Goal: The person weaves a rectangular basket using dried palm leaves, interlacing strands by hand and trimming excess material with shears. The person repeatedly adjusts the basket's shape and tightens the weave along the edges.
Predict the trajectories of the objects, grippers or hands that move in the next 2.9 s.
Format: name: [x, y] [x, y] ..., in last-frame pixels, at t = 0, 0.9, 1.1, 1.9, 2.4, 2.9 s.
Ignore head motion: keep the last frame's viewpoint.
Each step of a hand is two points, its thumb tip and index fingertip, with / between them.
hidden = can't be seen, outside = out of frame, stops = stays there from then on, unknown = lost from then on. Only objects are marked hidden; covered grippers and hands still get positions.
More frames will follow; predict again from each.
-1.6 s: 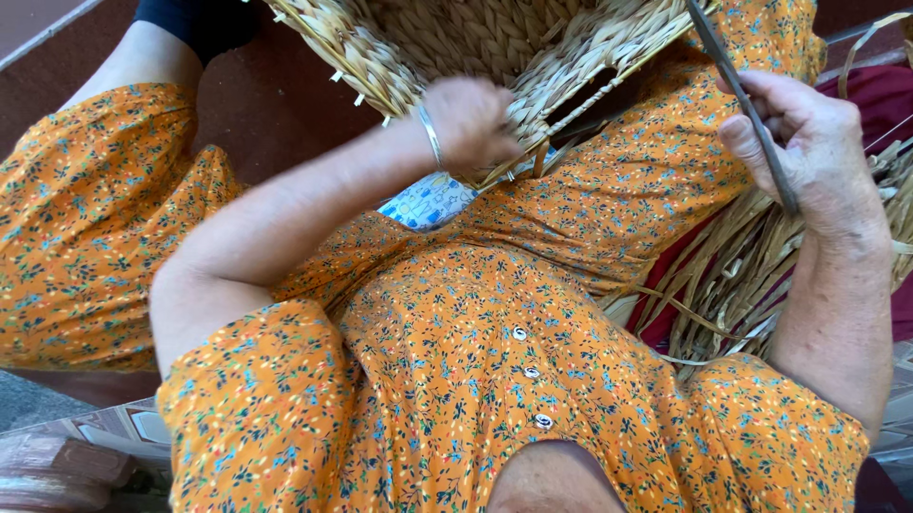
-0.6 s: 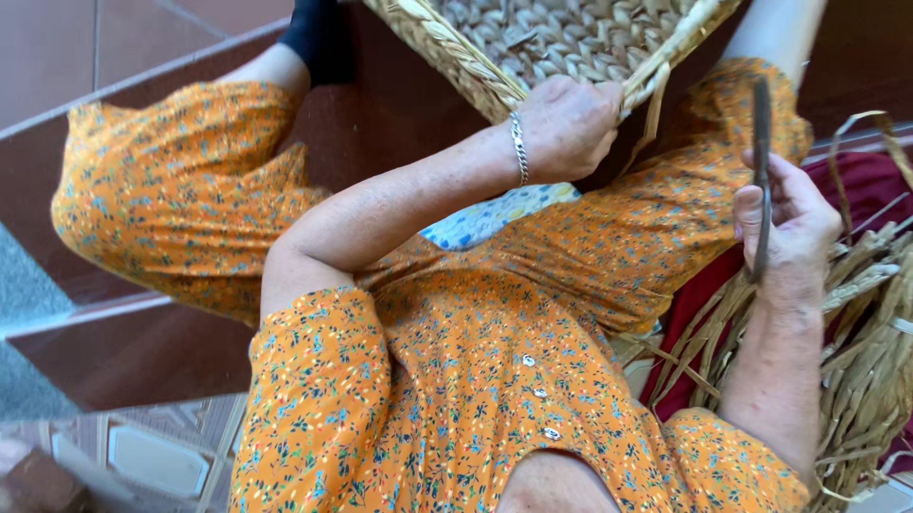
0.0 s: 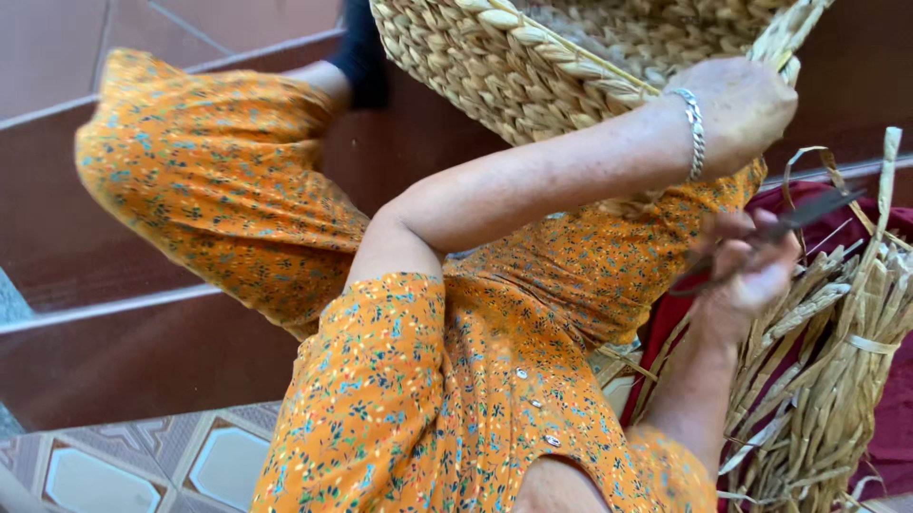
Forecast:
rectangular woven basket: [571, 50] [586, 10] outside outside [598, 20] [589, 40]
dark metal shears: [770, 232] [710, 85] [703, 58] [850, 12] [775, 131] [743, 84]
left hand: [755, 122]/[757, 117] outside outside outside outside outside
right hand: [737, 244]/[765, 221] [683, 59]/[737, 55] [686, 38]/[729, 43] outside [764, 104]/[789, 105] [700, 108]/[776, 60]

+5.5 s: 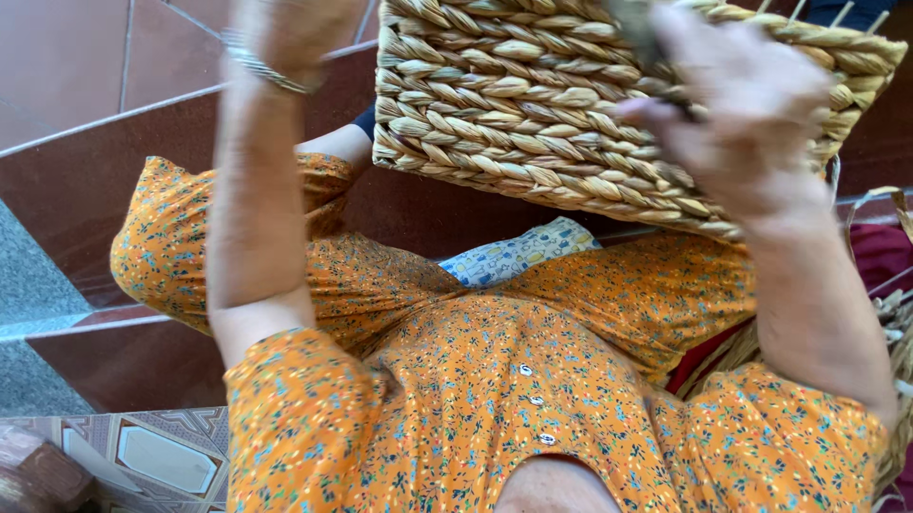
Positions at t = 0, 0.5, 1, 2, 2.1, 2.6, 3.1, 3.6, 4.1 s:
rectangular woven basket: hidden hidden hidden [590, 104] [587, 106] [573, 101] [577, 108] [568, 101] [567, 78]
dark metal shears: [659, 64] [873, 242] hidden hidden hidden hidden hidden hidden hidden
right hand: [625, 114]/[675, 26] [831, 264]/[888, 240] [819, 257]/[832, 252] [789, 51]/[791, 17] [792, 49]/[788, 15] [772, 59]/[778, 21] [727, 62]/[743, 17] [701, 71]/[699, 31] [692, 45]/[692, 3]

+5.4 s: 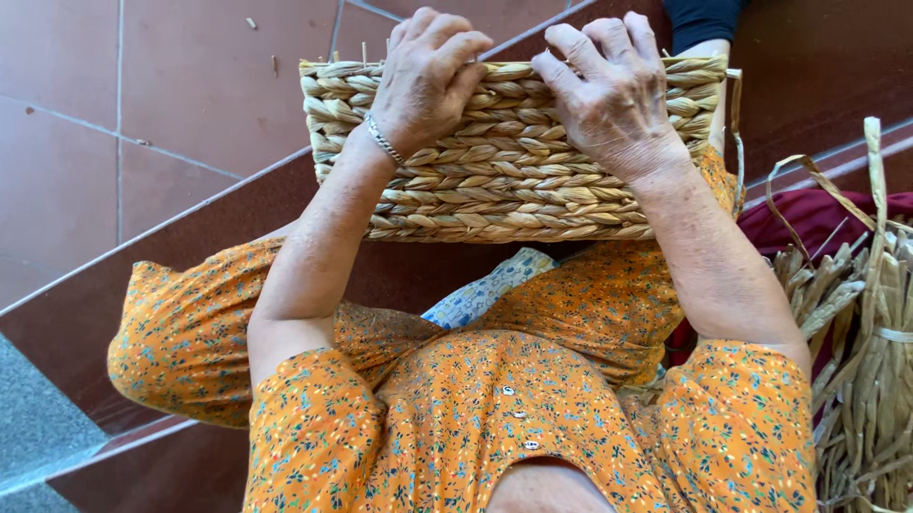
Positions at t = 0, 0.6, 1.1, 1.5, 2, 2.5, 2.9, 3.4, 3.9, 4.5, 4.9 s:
rectangular woven basket: [511, 147] [515, 153] [512, 155] [517, 162] [516, 155] [523, 158] [522, 152] [521, 153] [531, 139] stops
left hand: [483, 67]/[487, 41] [452, 82]/[461, 74] [452, 81]/[456, 79] [448, 88]/[456, 84] [431, 125]/[446, 85] [409, 99]/[428, 82] [386, 84]/[388, 73] [385, 117]/[396, 77] [438, 124]/[406, 79] [445, 114]/[410, 78] [341, 63]/[346, 61]
right hand: [569, 83]/[550, 64] [559, 102]/[545, 87] [554, 107]/[538, 87] [557, 108]/[535, 87] [483, 113]/[464, 89] [487, 106]/[474, 84] [465, 115]/[454, 77] [466, 117]/[444, 87] [466, 109]/[450, 82] [473, 113]/[444, 85] [706, 89]/[731, 59]

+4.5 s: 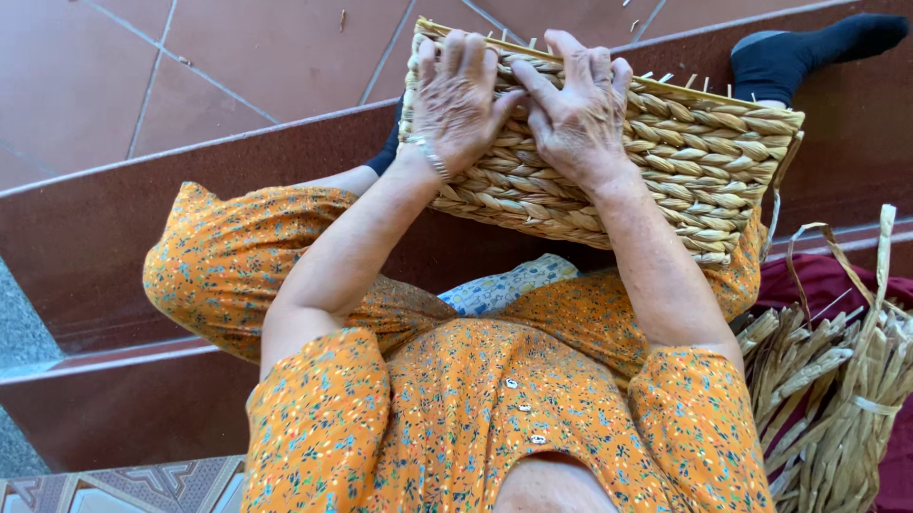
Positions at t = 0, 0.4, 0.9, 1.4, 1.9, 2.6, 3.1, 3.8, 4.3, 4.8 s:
rectangular woven basket: [596, 145] [590, 143] [602, 108] [586, 100] [586, 98] [587, 92] [764, 176] [674, 198] stops
dried palm leaf strand: [778, 197] [778, 197] [778, 197] [778, 197] [778, 197] [778, 197] [778, 197] [619, 190] [580, 326] [578, 336]
left hand: [513, 97]/[487, 50] [415, 15]/[419, 13] [395, 25]/outside [415, 50]/[396, 17] [568, 135]/[560, 136] [706, 199]/[677, 184] [635, 167]/[637, 150] [559, 169]/[611, 138] [592, 163]/[603, 154] [559, 186]/[594, 172]
right hand: [545, 104]/[525, 67] [784, 138]/[817, 113] [748, 185]/[765, 152] [711, 154]/[741, 131] [690, 183]/[723, 157] [667, 191]/[717, 166] [589, 274]/[639, 236] [632, 234]/[655, 219] [598, 216]/[616, 186] [598, 222]/[600, 189]

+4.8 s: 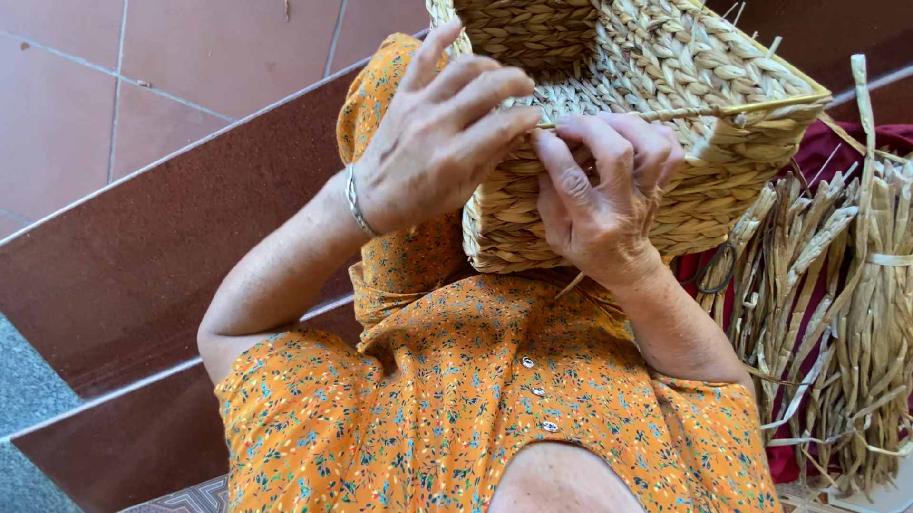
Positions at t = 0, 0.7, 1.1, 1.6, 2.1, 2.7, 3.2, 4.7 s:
rectangular woven basket: [613, 121] [608, 120] [611, 121] [650, 143] [633, 143] [642, 142] [642, 133] [711, 205]
dark metal shears: [718, 259] [718, 259] [718, 259] [718, 259] [718, 259] [718, 259] [718, 259] [742, 254]
dried palm leaf strand: [571, 285] [569, 283] [574, 282] [592, 219] [549, 45] [566, 58] [578, 67] [620, 193]
left hand: [499, 141]/[527, 117] [472, 131]/[479, 97] [500, 134]/[515, 108] [555, 181]/[612, 122] [593, 65]/[596, 80] unknown
right hand: [550, 168]/[539, 134] [544, 165]/[524, 146] [560, 178]/[562, 148] [583, 268]/[600, 267] [626, 153]/[647, 125] [607, 209]/[623, 180] [648, 238]/[671, 210] [743, 273]/[766, 260]

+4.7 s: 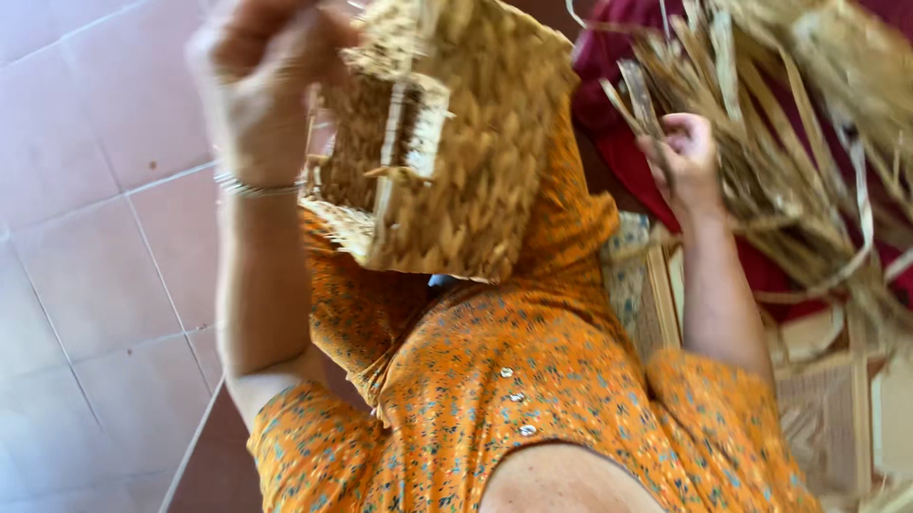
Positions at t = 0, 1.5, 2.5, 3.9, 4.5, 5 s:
rectangular woven basket: [435, 135] [400, 152] [374, 157] [372, 157] [372, 158] [364, 158]
dark metal shears: [649, 125] [638, 214] hidden hidden hidden hidden
dried palm leaf strand: [388, 172] [325, 149] [358, 192] [406, 200] [440, 244] [419, 284]
left hand: [305, 12]/[317, 3] [267, 134]/[271, 136] [362, 193]/[356, 181] [382, 225]/[309, 165] [382, 221]/[349, 185] [402, 253]/[388, 220]
right hand: [646, 143]/[665, 117] [636, 228]/[650, 197] [406, 203]/[375, 200] [446, 194]/[446, 201] [501, 293]/[506, 293] [369, 187]/[365, 171]

